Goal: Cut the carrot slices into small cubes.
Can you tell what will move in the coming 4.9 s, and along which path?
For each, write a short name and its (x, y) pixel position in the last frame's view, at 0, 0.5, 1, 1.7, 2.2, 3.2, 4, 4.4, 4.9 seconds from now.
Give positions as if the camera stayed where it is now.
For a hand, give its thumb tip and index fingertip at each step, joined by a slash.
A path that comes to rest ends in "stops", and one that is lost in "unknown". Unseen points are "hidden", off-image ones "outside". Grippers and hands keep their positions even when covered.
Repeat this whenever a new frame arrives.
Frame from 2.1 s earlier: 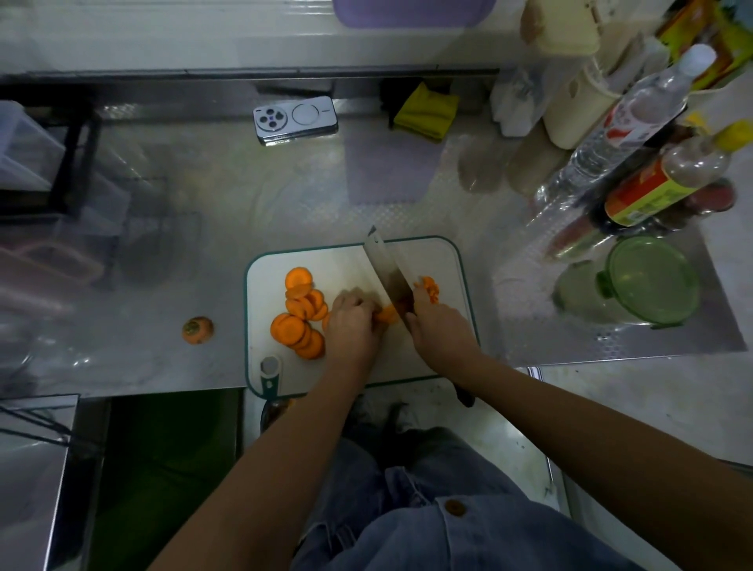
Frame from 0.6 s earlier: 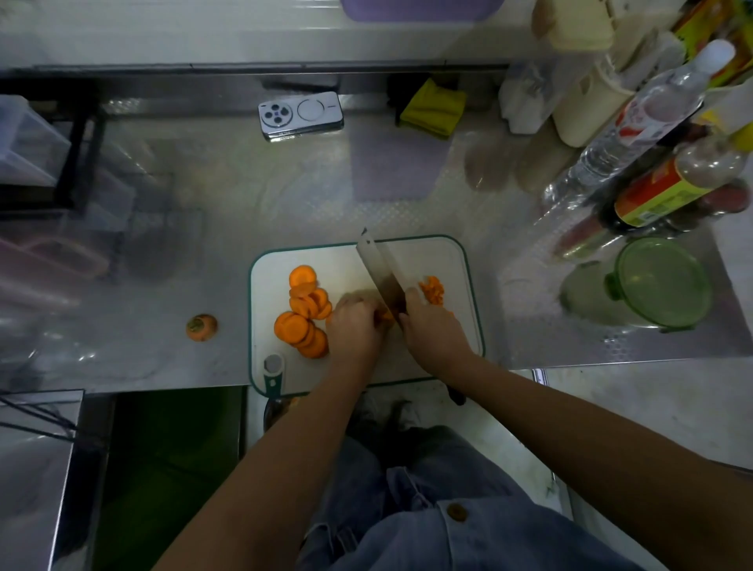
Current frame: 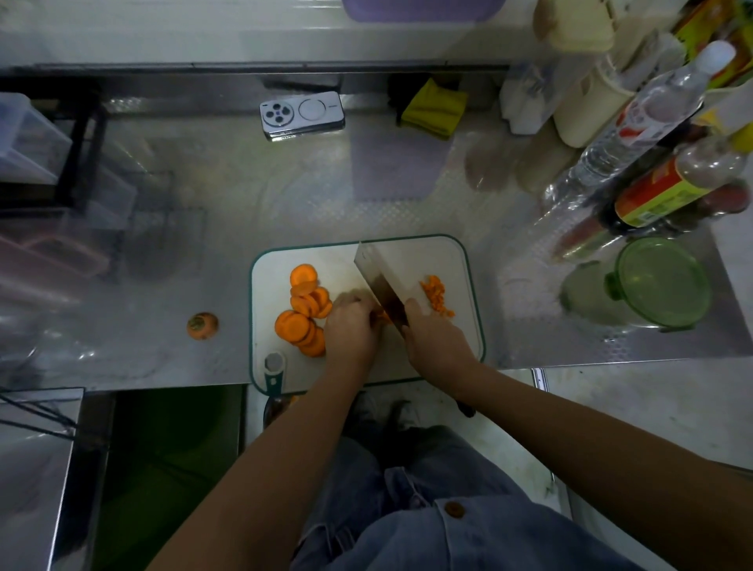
cleaver with black handle: (393, 305) (389, 303) (392, 294) (386, 302) (384, 312) (397, 323) (375, 324) (360, 324) (383, 319)
left hand: (374, 319)/(374, 314) (376, 318)/(372, 316) (374, 318)/(372, 317) (370, 316)/(367, 319) (356, 322)/(356, 319) (375, 296)/(389, 311) (354, 300)/(363, 315) (334, 298)/(344, 324) (364, 290)/(378, 306)
right hand: (404, 323)/(403, 303) (396, 320)/(399, 302) (397, 311)/(402, 295) (394, 315)/(397, 297) (391, 329)/(395, 299) (426, 312)/(425, 293) (391, 306)/(404, 321) (395, 299)/(400, 305) (404, 302)/(397, 286)

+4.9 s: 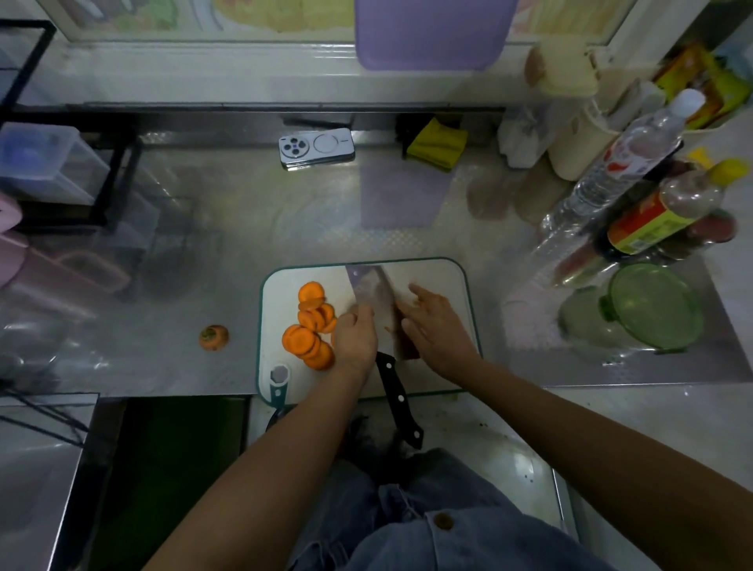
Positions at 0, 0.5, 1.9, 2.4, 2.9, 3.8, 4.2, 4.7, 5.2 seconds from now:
cleaver with black handle: (385, 333) (396, 326) (435, 312) (413, 324) (399, 319) (392, 316) (388, 311) (387, 319) (383, 321)
bunch of thin carrot strips: hidden hidden (397, 343) (387, 331) (390, 331) (382, 338) stops
left hand: (368, 305)/(380, 320) (378, 301)/(393, 316) (391, 342)/(388, 329) (385, 327)/(379, 322) (379, 341)/(382, 337) (377, 342)/(375, 335) (377, 339)/(376, 336) stops
right hand: (405, 318)/(399, 304) (413, 335)/(406, 317) (441, 331)/(439, 330) (421, 343)/(424, 334) (409, 344)/(410, 327) (402, 338)/(405, 330) (397, 332)/(399, 326) (398, 342)/(402, 332) (394, 341)/(396, 332)

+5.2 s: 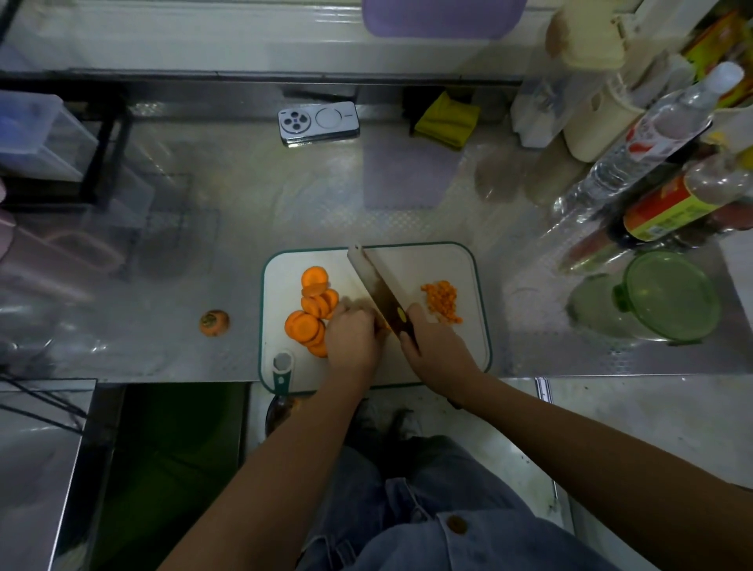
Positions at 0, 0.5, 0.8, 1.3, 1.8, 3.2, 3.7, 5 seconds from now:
cleaver with black handle: (391, 308) (392, 295) (390, 311) (420, 291) (448, 302) (410, 306) stops
left hand: (382, 323)/(376, 323) (380, 324)/(380, 323) (378, 324)/(374, 327) (390, 317)/(381, 325) (370, 335)/(371, 332) (311, 325)/(294, 324) (309, 323)/(294, 320) (291, 322)/(290, 331)
right hand: (401, 330)/(404, 320) (399, 318)/(403, 312) (398, 332)/(401, 320) (423, 315)/(433, 289) (453, 327)/(457, 323) (419, 322)/(415, 320) (413, 323)/(413, 319) (417, 327)/(413, 313)

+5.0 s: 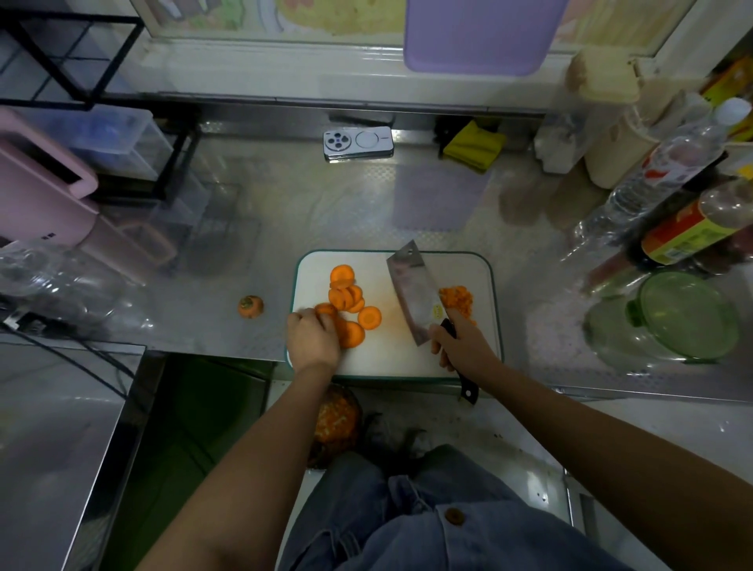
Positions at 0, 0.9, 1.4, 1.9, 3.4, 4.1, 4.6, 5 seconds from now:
cleaver with black handle: (425, 308) (423, 309) (445, 310) (422, 294) (450, 303) (447, 311) (437, 314) (432, 312)
small stack of round carrot slices: (328, 319) (336, 325) (385, 307) (367, 307) (408, 321) stops
left hand: (318, 309)/(316, 319) (345, 325)/(326, 322) (392, 303)/(377, 307) (367, 300)/(361, 307) (395, 346)/(405, 300) (422, 324)/(402, 300) (410, 320)/(402, 316) (409, 321)/(402, 315)
right hand: (432, 324)/(430, 312) (428, 324)/(425, 316) (450, 324)/(450, 313) (422, 308)/(418, 303) (457, 320)/(457, 305) (450, 324)/(455, 295) (443, 328)/(444, 309) (444, 336)/(441, 320)

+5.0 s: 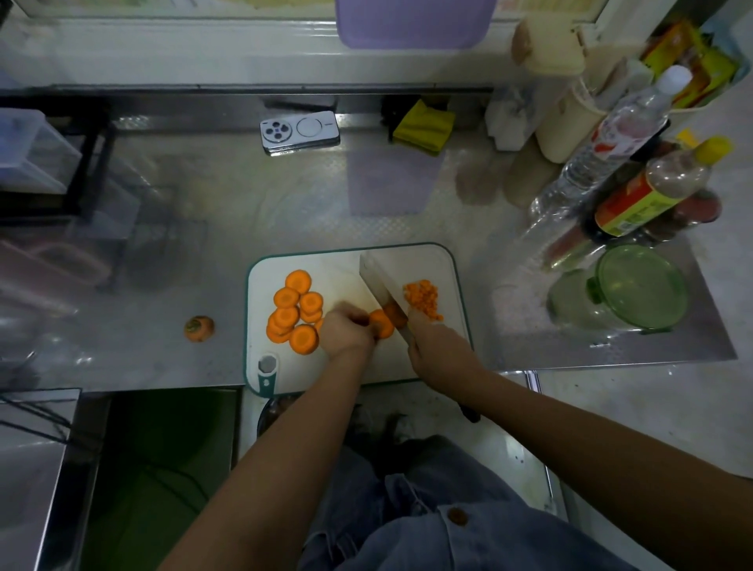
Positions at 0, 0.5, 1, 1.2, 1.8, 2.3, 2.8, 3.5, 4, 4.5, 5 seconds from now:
cleaver with black handle: (398, 312) (394, 296) (397, 314) (386, 305) (394, 311) (381, 303) (393, 314) (388, 304) (385, 311) (383, 305) (381, 314)
right hand: (411, 337)/(408, 320) (403, 315)/(403, 289) (411, 335)/(408, 324) (400, 322)/(396, 311) (407, 331)/(403, 315) (397, 324)/(394, 314) (407, 336)/(402, 311) (399, 320)/(398, 303) (396, 333)/(394, 317) (394, 320)/(392, 306) (395, 334)/(391, 310)

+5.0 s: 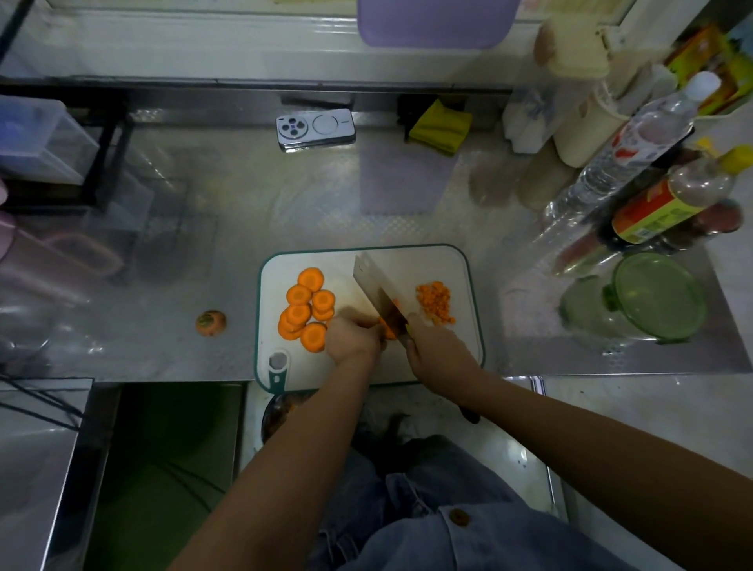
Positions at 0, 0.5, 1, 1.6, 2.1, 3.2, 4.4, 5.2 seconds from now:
cleaver with black handle: (393, 314) (392, 308) (393, 316) (387, 302) (439, 279) (412, 310) (398, 305) (392, 304)
small stack of round carrot slices: (387, 328) (388, 329) (388, 332) (386, 329) (403, 327) (381, 322) stops
left hand: (382, 322)/(379, 327) (381, 321)/(378, 329) (380, 318)/(382, 332) (381, 320)/(378, 333) (385, 338)/(408, 303) (388, 334)/(376, 303) (382, 319)/(375, 315) (380, 325)/(371, 321)
right hand: (407, 336)/(403, 311) (403, 324)/(401, 306) (405, 337)/(403, 312) (396, 316)/(395, 300) (442, 297)/(447, 299) (420, 327)/(420, 309) (408, 324)/(407, 318) (401, 322)/(400, 312)

